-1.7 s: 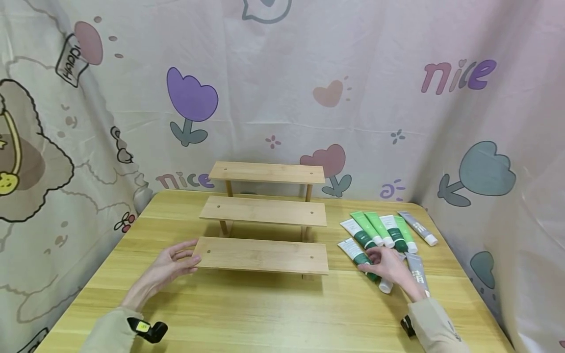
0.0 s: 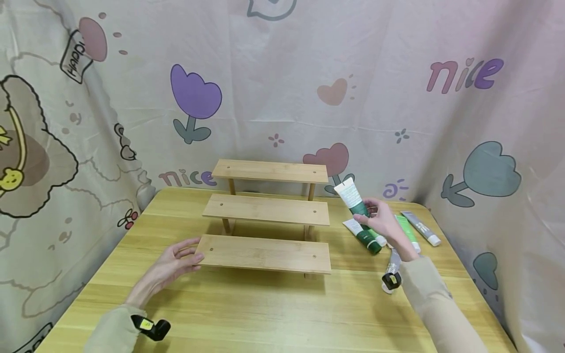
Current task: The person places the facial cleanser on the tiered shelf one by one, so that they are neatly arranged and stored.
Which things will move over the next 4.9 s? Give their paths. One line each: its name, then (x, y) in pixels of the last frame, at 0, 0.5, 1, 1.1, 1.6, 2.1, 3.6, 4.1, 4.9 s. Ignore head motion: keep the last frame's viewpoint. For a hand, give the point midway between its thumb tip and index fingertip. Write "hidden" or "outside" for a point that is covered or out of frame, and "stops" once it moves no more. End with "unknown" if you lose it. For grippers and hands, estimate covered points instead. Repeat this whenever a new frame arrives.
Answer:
white and dark green cleanser tube: (353, 200) (339, 184) (318, 168) (313, 165) (293, 150) (274, 144) (248, 146) stops
right hand: (352, 212) (336, 195) (315, 177) (311, 174) (288, 158) (267, 152) (240, 152) stops

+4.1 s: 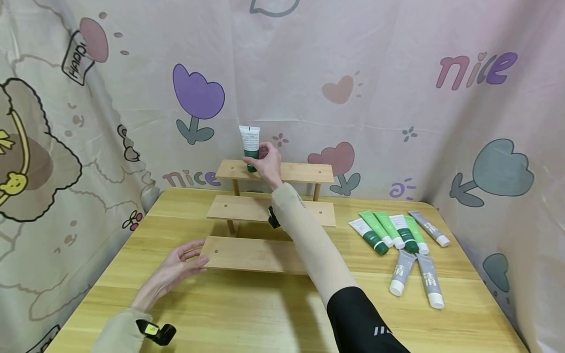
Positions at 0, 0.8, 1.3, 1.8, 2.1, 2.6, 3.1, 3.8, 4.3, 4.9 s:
gray cleanser tube with white cap: (403, 272) (403, 272) (403, 272) (403, 272) (403, 272) (403, 272) (403, 272) (403, 272) (400, 286) (402, 288)
right hand: (243, 153) (243, 153) (262, 154) (294, 175) (316, 193) (352, 224) (370, 246) (383, 261) (389, 268) (392, 274)

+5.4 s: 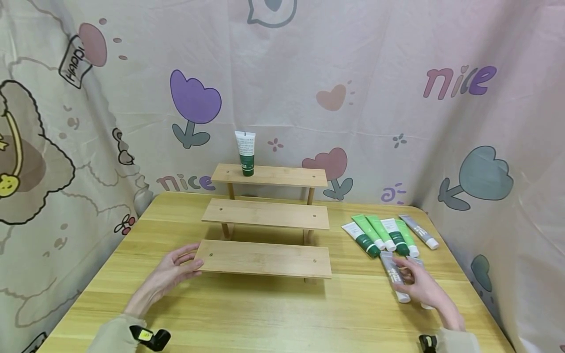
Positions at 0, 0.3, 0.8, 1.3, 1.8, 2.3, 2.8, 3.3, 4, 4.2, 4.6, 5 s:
gray cleanser tube with white cap: (395, 277) (397, 277) (397, 276) (397, 276) (398, 273) (401, 267) (398, 251) (389, 228) (372, 202) (368, 195) (358, 188) (352, 176)
right hand: (390, 278) (395, 278) (398, 278) (398, 278) (402, 278) (406, 272) (403, 259) (394, 237) (374, 211) (369, 204) (357, 196) (348, 187)

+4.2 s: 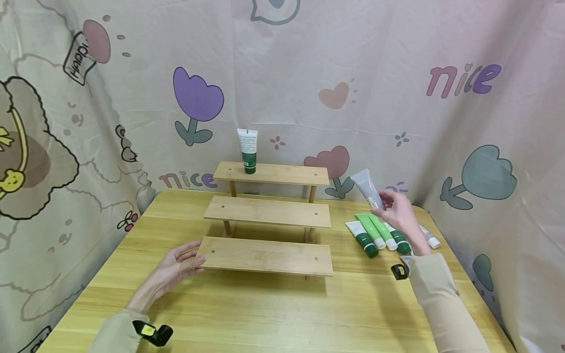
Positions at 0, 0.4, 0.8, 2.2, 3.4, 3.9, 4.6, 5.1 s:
gray cleanser tube with white cap: (370, 193) (360, 185) (354, 174) (320, 152) (294, 145) (285, 145) (280, 149) (279, 150)
right hand: (370, 203) (359, 195) (350, 185) (314, 159) (286, 151) (278, 151) (272, 155) (271, 156)

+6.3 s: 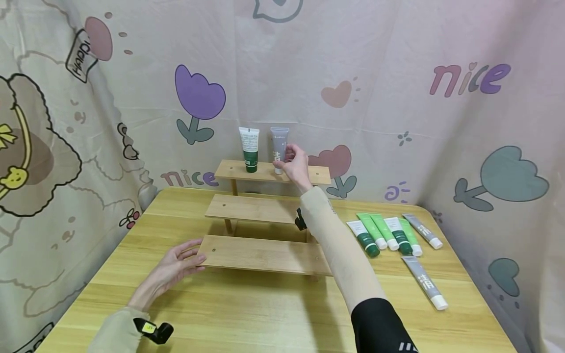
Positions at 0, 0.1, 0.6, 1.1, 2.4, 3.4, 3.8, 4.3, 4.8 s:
right hand: (272, 156) (272, 156) (274, 155) (280, 159) (335, 203) (384, 242) (399, 254) (411, 267) (415, 273)

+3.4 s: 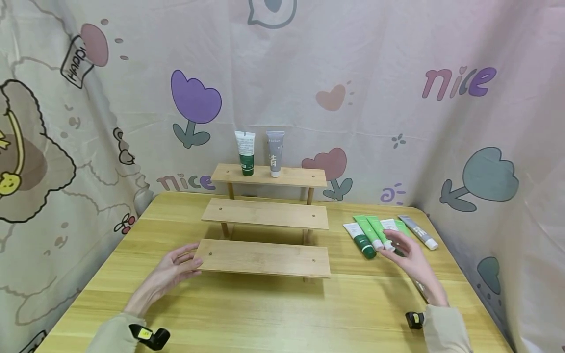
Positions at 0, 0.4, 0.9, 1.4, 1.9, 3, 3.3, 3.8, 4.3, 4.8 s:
gray cleanser tube with white cap: (418, 284) (418, 284) (422, 284) (420, 284) (419, 283) (418, 282) (415, 279) (414, 274) (409, 263) (402, 253)
right hand: (379, 244) (394, 255) (407, 267) (410, 274) (417, 280) (414, 286) (414, 284) (413, 279) (409, 269) (402, 260)

